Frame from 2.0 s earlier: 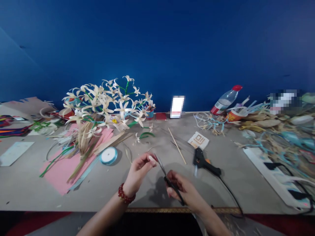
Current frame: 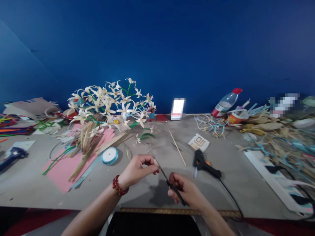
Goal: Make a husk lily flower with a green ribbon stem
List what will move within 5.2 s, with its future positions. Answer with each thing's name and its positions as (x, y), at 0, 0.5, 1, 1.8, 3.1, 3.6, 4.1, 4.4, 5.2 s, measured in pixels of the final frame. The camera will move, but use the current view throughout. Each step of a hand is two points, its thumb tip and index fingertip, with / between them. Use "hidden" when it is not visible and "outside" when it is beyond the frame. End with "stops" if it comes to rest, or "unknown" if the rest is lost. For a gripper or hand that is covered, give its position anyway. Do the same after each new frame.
black-handled scissors: (169, 183) (169, 183) (170, 183) (170, 164) (167, 176) (166, 181) stops
small pale husk petal: (155, 163) (155, 162) (155, 163) (160, 170) (155, 163) stops
left hand: (159, 166)/(157, 172) (159, 166)/(156, 172) (160, 168)/(157, 173) (159, 173)/(160, 176) (157, 163)/(156, 166) (160, 165)/(156, 167) stops
right hand: (166, 192)/(175, 188) (165, 192)/(176, 188) (165, 191)/(177, 188) (160, 172)/(166, 165) (165, 184)/(168, 182) (163, 192)/(171, 187) (163, 190)/(172, 187) (163, 189)/(172, 187) (164, 190)/(175, 189)

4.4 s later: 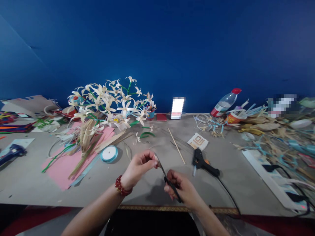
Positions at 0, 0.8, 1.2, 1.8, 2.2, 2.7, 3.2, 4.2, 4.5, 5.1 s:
black-handled scissors: (166, 179) (167, 180) (171, 173) (167, 179) (167, 178) (167, 177) (168, 179) (174, 172) (170, 174) (171, 178)
left hand: (160, 161)/(156, 163) (160, 162)/(155, 165) (159, 161)/(155, 164) (158, 160)/(155, 162) (159, 159)/(155, 162) (158, 158)/(156, 161) (158, 158)/(156, 161) (157, 161)/(154, 163) (155, 163)/(151, 165) (152, 158)/(150, 159)
right hand: (163, 186)/(171, 185) (163, 187)/(174, 186) (165, 179)/(175, 182) (165, 186)/(173, 186) (165, 186)/(171, 186) (163, 185)/(172, 186) (163, 185)/(173, 186) (178, 178)/(179, 174) (173, 179)/(174, 176) (158, 163)/(153, 163)

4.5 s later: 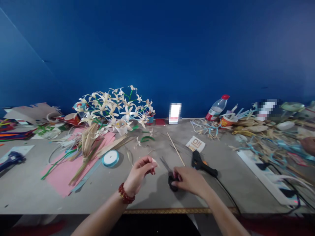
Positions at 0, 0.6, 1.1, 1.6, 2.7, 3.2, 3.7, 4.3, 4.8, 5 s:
small pale husk petal: (154, 162) (151, 157) (157, 156) (162, 156) (163, 155) (157, 158) stops
left hand: (157, 162)/(153, 164) (153, 158)/(151, 159) (155, 157)/(156, 160) (149, 155)/(151, 156) (149, 157)/(152, 159) (154, 160)/(155, 164) stops
right hand: (174, 180)/(174, 177) (159, 162)/(154, 163) (159, 156)/(159, 159) (164, 156)/(165, 159) (165, 156)/(165, 158) (159, 159)/(158, 160) (162, 156)/(161, 155) (159, 159)/(157, 158) (160, 159)/(158, 157) (161, 158)/(161, 159)

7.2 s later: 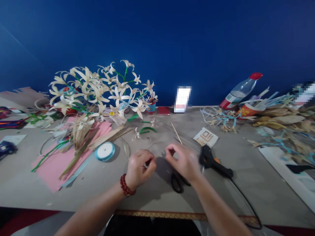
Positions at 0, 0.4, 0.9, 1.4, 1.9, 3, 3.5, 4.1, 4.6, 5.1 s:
left hand: (153, 159)/(154, 164) (152, 159)/(150, 167) (154, 156)/(153, 161) (154, 157)/(155, 156) (152, 158)/(154, 159) (148, 155)/(150, 159) (149, 156)/(151, 161) (154, 160)/(157, 164) (152, 159)/(156, 160) (148, 156)/(155, 156)
right hand: (168, 153)/(166, 154) (161, 161)/(155, 160) (160, 156)/(159, 157) (163, 159)/(158, 159) (160, 159)/(158, 159) (166, 156)/(166, 159) (168, 155)/(167, 158) (161, 161)/(159, 163) (165, 158)/(164, 160) (168, 156)/(166, 159)

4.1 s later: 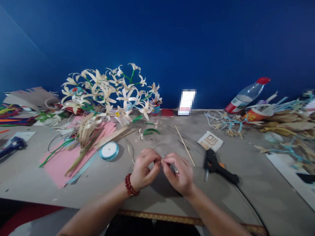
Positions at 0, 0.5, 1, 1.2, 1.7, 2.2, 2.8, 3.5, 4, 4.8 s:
small pale husk petal: (162, 159) (163, 157) (166, 157) (163, 157) (164, 157) (163, 158) (161, 156) (162, 156) (163, 160) (173, 152)
left hand: (158, 161)/(162, 165) (157, 160)/(161, 161) (153, 156)/(159, 157) (158, 161)/(161, 161) (158, 161)/(160, 165) (156, 159)/(158, 163) (156, 159)/(164, 154) (157, 155)/(156, 158) (161, 159)/(161, 155) (158, 137)/(159, 139)
right hand: (165, 162)/(164, 164) (170, 160)/(168, 161) (173, 158)/(171, 160) (168, 160)/(166, 161) (170, 156)/(169, 159) (171, 155)/(170, 158) (163, 160)/(165, 162) (168, 157)/(168, 158) (167, 160)/(168, 161) (172, 149)/(172, 152)

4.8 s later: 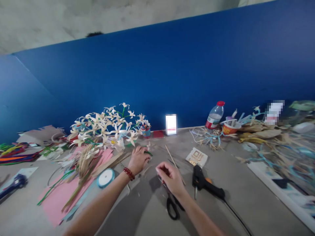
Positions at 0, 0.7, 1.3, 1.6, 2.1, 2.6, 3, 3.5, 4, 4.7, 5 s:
black-handled scissors: (171, 199) (171, 199) (171, 199) (171, 199) (167, 198) (174, 198) (159, 178) (158, 172) (156, 191) (154, 197) (154, 196)
small pale husk petal: (158, 172) (166, 163) (150, 179) (147, 175) (148, 178) (147, 181) (144, 175) (149, 172) (146, 168) (147, 170) (147, 171)
left hand: (149, 159)/(150, 161) (146, 170)/(148, 169) (143, 179)/(148, 177) (146, 175)/(146, 179) (143, 171)/(143, 178) (144, 173)/(143, 180) (146, 176)/(145, 184) (150, 181)/(150, 184) (144, 178)/(146, 187) (145, 182)/(146, 193) (145, 182)/(146, 193)
right hand: (157, 168)/(158, 171) (167, 160)/(168, 164) (150, 179)/(155, 183) (148, 181)/(152, 184) (168, 197)/(173, 198) (176, 205)/(179, 208) (151, 190)/(157, 186) (148, 179)/(154, 177) (152, 195)/(157, 199) (150, 201)/(155, 208) (150, 201)/(156, 209)

